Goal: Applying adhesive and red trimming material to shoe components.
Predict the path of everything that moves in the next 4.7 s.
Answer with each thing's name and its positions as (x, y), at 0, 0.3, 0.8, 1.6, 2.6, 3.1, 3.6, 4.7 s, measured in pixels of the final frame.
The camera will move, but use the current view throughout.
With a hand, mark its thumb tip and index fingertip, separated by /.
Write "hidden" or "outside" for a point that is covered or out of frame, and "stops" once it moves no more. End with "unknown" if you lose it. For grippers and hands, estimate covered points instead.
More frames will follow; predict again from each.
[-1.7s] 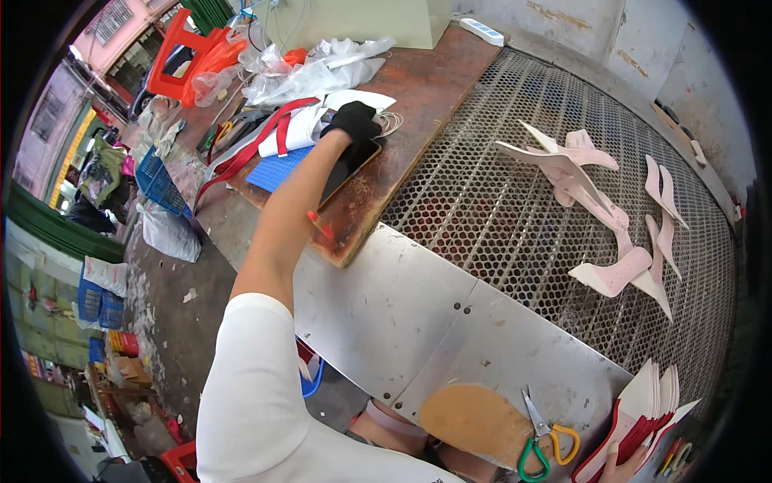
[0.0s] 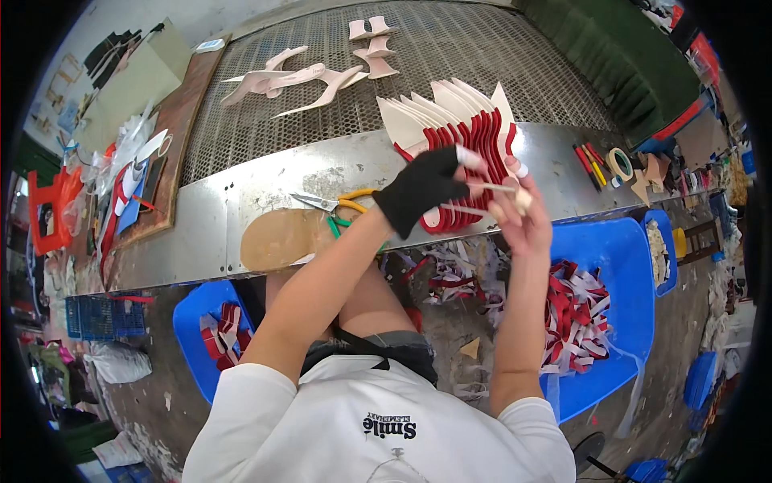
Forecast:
stack of red-trimmed insoles: (452, 145) (460, 159) (448, 160) (447, 183) (344, 191) (231, 351) (256, 353) (244, 366)
white rubber band: (482, 197) (474, 207) (454, 191) (448, 169) (317, 214) (197, 370) (231, 362) hidden
red trim strip with pale backing: (284, 319) (284, 319) (284, 319) (284, 319) (284, 319) (284, 319) (284, 319) (272, 371)
left hand: (471, 191)/(476, 174) (419, 210)/(413, 193) (408, 186)/(397, 165) (434, 197)/(395, 175) (290, 255)/(276, 213) (206, 390)/(203, 375) (219, 379)/(223, 384) (222, 387)/(219, 381)
right hand: (505, 196)/(497, 160) (520, 199)/(527, 182) (492, 174)/(498, 180) (465, 189)/(476, 171) (357, 238)/(359, 196) (221, 368)/(212, 349) (251, 374)/(257, 360) (294, 376)/(287, 366)

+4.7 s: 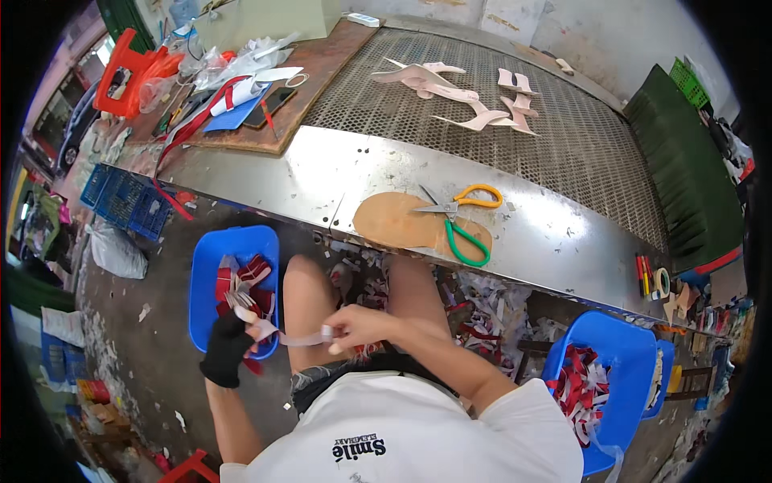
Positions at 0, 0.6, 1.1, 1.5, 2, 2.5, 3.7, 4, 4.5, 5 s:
red trim strip with pale backing: (302, 339) (388, 320) (397, 312) stops
pink insole with white pointed toe: (408, 75) (408, 75) (408, 75) (408, 75) (406, 73) (400, 98) (411, 99) (424, 102) (394, 120) (455, 120)
pink insole with white pointed toe: (454, 93) (454, 93) (454, 93) (454, 93) (446, 89) (420, 129) (435, 127) (450, 133) (435, 130) (503, 164)
pink insole with white pointed toe: hidden hidden (404, 65) (404, 65) (404, 65) (384, 81) (391, 86) (393, 64) (357, 78) (341, 122)
pink insole with white pointed toe: hidden hidden hidden hidden hidden (423, 97) (437, 102) (395, 107) hidden hidden
left hand: (255, 331)/(253, 324) (279, 310)/(284, 308) (292, 256)/(290, 244) (383, 118)/(384, 112) (381, 120)/(383, 115) (364, 115)/(365, 110) (397, 97)/(405, 101) (411, 83)/(414, 84) (366, 115)/(347, 96) (356, 159)/(340, 137)
right hand: (336, 353)/(332, 340) (467, 330)/(450, 315) (531, 314)/(521, 286) (484, 148)/(475, 142) (441, 83)/(443, 80) (456, 121)/(446, 110) (466, 103)/(459, 93) (476, 106)/(471, 95) (454, 101)/(447, 92) (501, 93)/(492, 85)

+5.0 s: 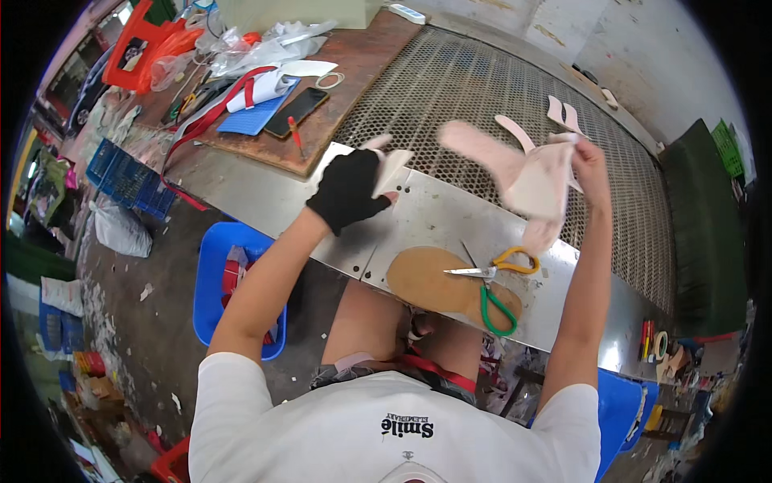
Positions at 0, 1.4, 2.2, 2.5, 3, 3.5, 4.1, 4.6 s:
pink insole with white pointed toe: (507, 167) (424, 176) (412, 133) (439, 152) (475, 177) stops
pink insole with white pointed toe: (546, 223) (475, 139) (443, 135) (423, 112) (441, 137) stops
pink insole with white pointed toe: (388, 169) (374, 215) (374, 215) (374, 215) (374, 215) (362, 193) (553, 233) (564, 240)
pink insole with white pointed toe: hidden (348, 215) (348, 215) (348, 215) (356, 181) (344, 185) (338, 212) (389, 158)
left hand: (396, 201)/(379, 171) (398, 157)/(404, 130) (401, 134)/(398, 136) (424, 163)/(421, 161) (339, 203)/(331, 227) (325, 212)/(329, 207) (288, 158)/(299, 149) (372, 130)/(378, 106)
right hand: (563, 149)/(555, 138) (504, 187)/(495, 147) (447, 158)/(444, 154) (462, 143)/(461, 133) (501, 159)/(514, 147) (388, 215)/(398, 195) (564, 242)/(553, 227) (589, 260)/(590, 243)

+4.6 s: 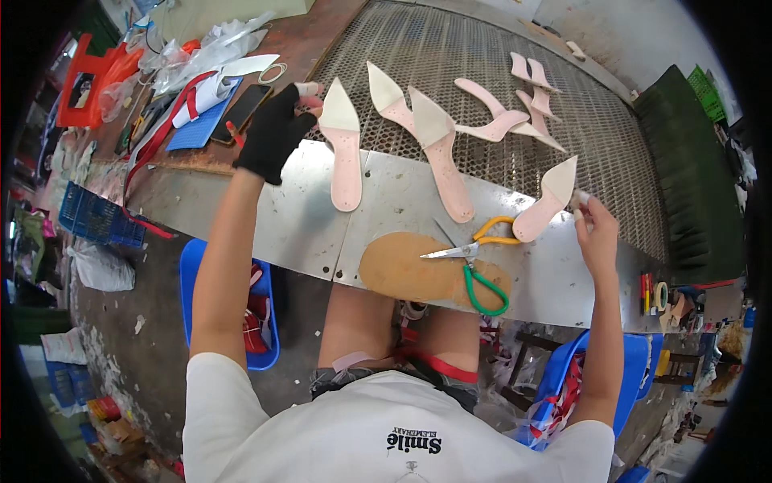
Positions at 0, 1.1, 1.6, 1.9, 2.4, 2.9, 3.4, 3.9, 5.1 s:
red trim strip with pale backing: (425, 360) (470, 391) (446, 354) (433, 348) (427, 341) (414, 332) (450, 331) (447, 329) (434, 313)
pink insole with white pointed toe: (439, 151) (439, 151) (439, 151) (439, 151) (372, 228) (368, 239) (372, 227) (406, 259) (403, 268)
left hand: (318, 117)/(320, 90) (455, 383)/(477, 356) (342, 340)/(340, 335) (385, 351)/(400, 340) (403, 323)/(414, 300) (418, 297)/(409, 254) (337, 206)/(320, 184) (397, 239)/(385, 216) (394, 249)/(389, 234)
right hand: (578, 221)/(577, 203) (488, 383)/(491, 377) (557, 341)/(555, 336) (493, 264)/(500, 250) (446, 245)/(451, 227) (438, 291)/(436, 269) (441, 268)/(439, 261) (469, 293)/(472, 287) (417, 241)/(422, 230)

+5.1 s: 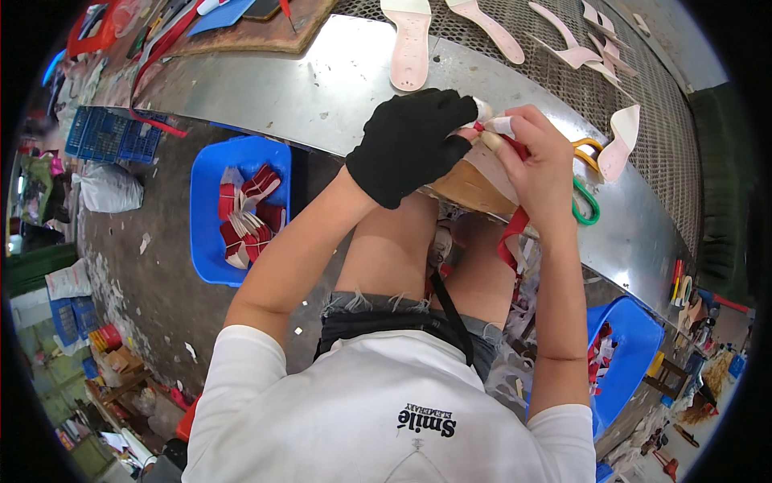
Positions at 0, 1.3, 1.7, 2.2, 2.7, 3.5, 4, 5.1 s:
red trim strip with pale backing: (516, 223) (510, 235) (513, 238) (544, 211) (551, 208) (549, 236) (513, 119) (445, 76)
pink insole with white pointed toe: (485, 159) (481, 151) (488, 162) (513, 188) (514, 203) (484, 255) (494, 238) (485, 220)
left hand: (472, 138)/(469, 118) (460, 136)/(487, 95) (477, 139)/(496, 117) (498, 164)/(520, 144) (497, 185)/(517, 173) (481, 264)/(464, 247) (499, 186)/(503, 195) (500, 174)/(513, 182)
right hand: (497, 137)/(504, 124) (504, 162)/(520, 160) (507, 156)/(516, 153) (535, 178)/(537, 172) (545, 213)/(553, 201) (590, 250)/(585, 250) (531, 251)/(535, 241) (533, 240)/(531, 229)

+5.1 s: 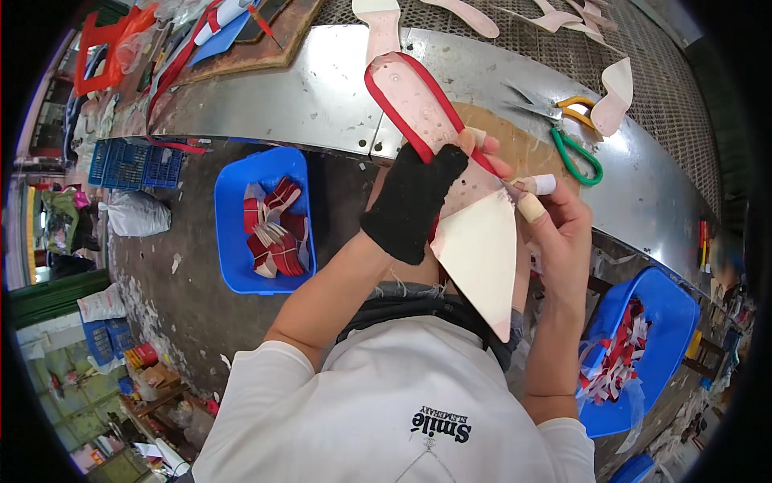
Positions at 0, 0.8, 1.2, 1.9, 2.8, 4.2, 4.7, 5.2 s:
red trim strip with pale backing: (398, 57) (340, 104) (334, 126) (356, 147) (352, 122) (518, 103) (504, 105) (508, 107)
pink insole with white pointed toe: (458, 181) (425, 189) (426, 194) (430, 205) (459, 202) (527, 156) (521, 151) (522, 159)
green and yellow handled scissors: (556, 117) (558, 119) (576, 149) (490, 311) (512, 288) (587, 172) stops
left hand: (463, 132)/(489, 143) (423, 155)/(444, 152) (406, 159)/(431, 151) (407, 170)/(431, 167) (434, 159)/(455, 156) (480, 163)/(485, 197) (487, 195)/(474, 215) (475, 156)/(482, 178)
right hand: (523, 200)/(519, 190) (585, 146)/(579, 117) (584, 173)/(593, 160) (458, 311)/(482, 281) (492, 279)/(503, 263) (540, 164)/(533, 162) (542, 170)/(537, 162) (542, 179)/(536, 174)

